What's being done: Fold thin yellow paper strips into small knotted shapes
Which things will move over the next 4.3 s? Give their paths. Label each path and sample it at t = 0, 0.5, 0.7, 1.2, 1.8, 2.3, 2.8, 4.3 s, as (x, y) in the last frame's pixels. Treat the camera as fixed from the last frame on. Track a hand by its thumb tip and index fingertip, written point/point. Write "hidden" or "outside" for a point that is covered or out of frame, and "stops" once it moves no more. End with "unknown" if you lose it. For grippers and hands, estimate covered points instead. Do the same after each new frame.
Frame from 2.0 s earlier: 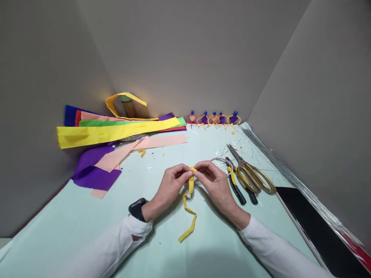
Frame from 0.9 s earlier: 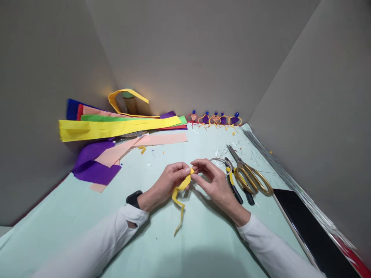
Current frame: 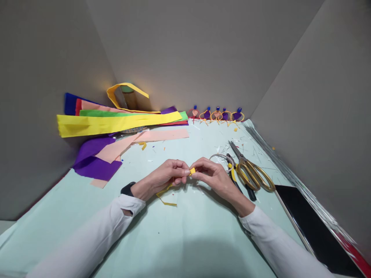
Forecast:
thin yellow paper strip: (166, 190) (163, 198) (164, 200) (165, 192) (167, 194) (174, 191) (171, 187) (173, 184)

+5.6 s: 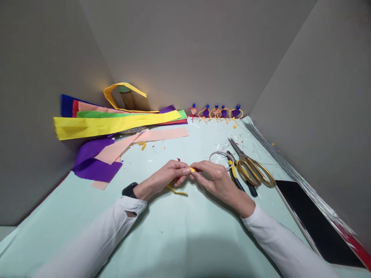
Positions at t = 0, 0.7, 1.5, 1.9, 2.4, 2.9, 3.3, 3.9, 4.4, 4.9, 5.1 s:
thin yellow paper strip: (173, 190) (176, 188) (183, 186) (179, 179) (180, 183) (181, 183) (183, 183) (197, 171) (192, 161) stops
left hand: (194, 169)/(191, 180) (196, 168)/(191, 177) (194, 171)/(188, 179) (196, 168)/(192, 174) (196, 169)/(193, 177) (196, 168)/(197, 162) (195, 166)/(199, 166) (188, 159)/(187, 157) (186, 157)/(185, 156) stops
right hand: (194, 173)/(189, 171) (193, 169)/(191, 168) (195, 173)/(190, 173) (196, 169)/(192, 160) (195, 168)/(192, 168) (196, 168)/(191, 168) (196, 166)/(194, 161) (190, 171)/(188, 165) (196, 163)/(191, 174) (195, 164)/(193, 172) (196, 163)/(195, 174)

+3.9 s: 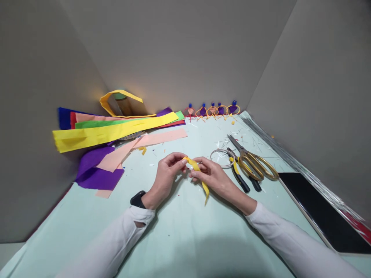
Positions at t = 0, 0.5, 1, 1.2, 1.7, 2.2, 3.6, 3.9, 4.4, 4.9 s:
thin yellow paper strip: (198, 171) (192, 161) (190, 162) (191, 162) (192, 161) (193, 160) (186, 166) stops
left hand: (188, 160)/(187, 159) (186, 158)/(185, 157) (184, 156)/(186, 155) (185, 157)/(185, 156) (183, 157)/(185, 159) (184, 157)/(185, 158) (173, 164)/(172, 164) (176, 168)/(173, 164) (175, 164)/(171, 162) (173, 163)/(172, 161)
right hand: (191, 172)/(189, 166) (197, 163)/(193, 175) (196, 164)/(195, 173) (197, 163)/(197, 174) (200, 161)/(199, 173) (201, 160)/(202, 172) (198, 166)/(197, 174) (198, 166)/(198, 176) (196, 169)/(199, 180) (195, 168)/(199, 175)

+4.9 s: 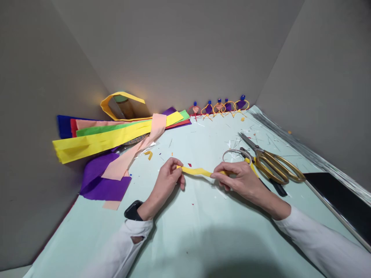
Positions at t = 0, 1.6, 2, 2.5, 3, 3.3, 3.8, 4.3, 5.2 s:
thin yellow paper strip: (201, 172) (199, 171) (204, 165) (206, 166) (206, 168) (207, 168) (209, 186) (207, 184) (209, 179)
left hand: (184, 168)/(182, 166) (172, 168)/(170, 162) (174, 164)/(174, 163) (177, 166)/(175, 164) (174, 167)/(173, 164) (175, 164)/(174, 161) (203, 176)/(199, 175) (197, 175)/(195, 176) (189, 169)/(190, 168)
right hand: (211, 174)/(214, 180) (222, 163)/(226, 174) (226, 156)/(234, 166) (230, 155)/(242, 170) (231, 156)/(237, 167) (239, 151)/(235, 146) (200, 181)/(201, 184) (205, 181)/(209, 189) (210, 175)/(210, 186)

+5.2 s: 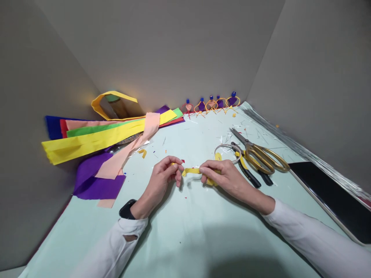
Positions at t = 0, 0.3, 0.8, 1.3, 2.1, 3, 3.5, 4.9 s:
thin yellow paper strip: (196, 171) (196, 171) (195, 172) (196, 172) (200, 188) stops
left hand: (180, 165)/(182, 163) (181, 168)/(180, 173) (187, 166)/(183, 176) (180, 162)/(175, 174) (172, 171)/(171, 166) (198, 187)/(201, 162) (196, 179)/(197, 178) (199, 181)/(200, 180)
right hand: (200, 169)/(201, 180) (200, 168)/(204, 183) (200, 168)/(202, 182) (201, 165)/(201, 176) (198, 170)/(197, 174) (194, 186)/(190, 186) (197, 178)/(194, 179) (199, 179)/(197, 182)

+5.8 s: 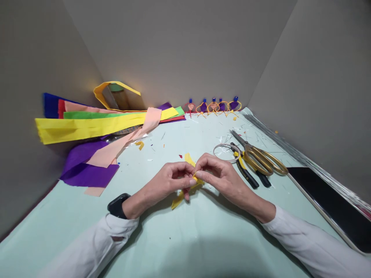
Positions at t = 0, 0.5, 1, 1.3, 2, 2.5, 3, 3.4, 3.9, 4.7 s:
small yellow paper knot: (194, 177) (193, 176) (191, 171) (190, 169) (192, 172) (192, 168) (193, 168) (193, 166) (192, 166) (187, 167)
left hand: (200, 181)/(197, 181) (196, 179)/(194, 177) (193, 174)/(192, 171) (192, 171)/(191, 170) (194, 174)/(193, 173) (194, 168)/(193, 171) (196, 166)/(194, 172) (195, 166)/(192, 173) (197, 167)/(190, 172) (194, 168)/(189, 165)
right hand: (196, 171)/(196, 176) (198, 168)/(200, 173) (200, 167)/(202, 172) (200, 167)/(198, 161) (199, 169)/(194, 171) (201, 170)/(190, 170) (194, 171)/(192, 171) (196, 167)/(195, 172) (196, 167)/(193, 170) (190, 175)/(183, 170)

